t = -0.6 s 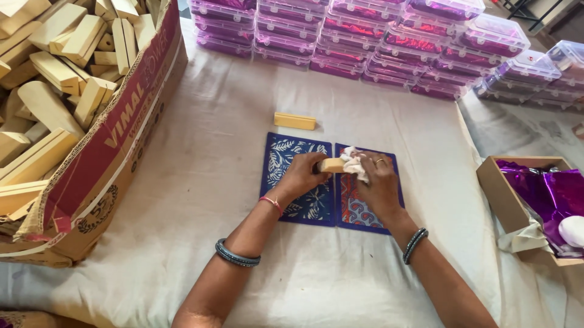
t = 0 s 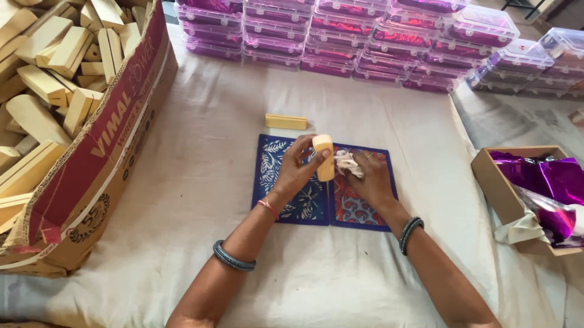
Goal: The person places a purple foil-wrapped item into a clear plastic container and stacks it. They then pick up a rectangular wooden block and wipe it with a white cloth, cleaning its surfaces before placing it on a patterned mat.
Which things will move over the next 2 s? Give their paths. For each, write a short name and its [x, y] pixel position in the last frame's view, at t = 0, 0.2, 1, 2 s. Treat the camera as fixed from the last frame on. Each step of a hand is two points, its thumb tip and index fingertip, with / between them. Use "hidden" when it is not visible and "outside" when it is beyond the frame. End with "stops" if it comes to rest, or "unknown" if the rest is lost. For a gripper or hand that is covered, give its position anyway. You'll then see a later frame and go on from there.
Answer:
rectangular wooden block: [324, 158] [322, 161] [322, 175] [319, 149]
white cloth: [348, 163] [370, 150] [345, 160] [341, 168]
left hand: [328, 153]/[326, 142] [330, 155]/[330, 147] [328, 158]/[338, 153] [315, 164]/[316, 134]
right hand: [348, 169]/[354, 154] [358, 155]/[366, 143] [346, 171]/[343, 151] [335, 178]/[332, 168]

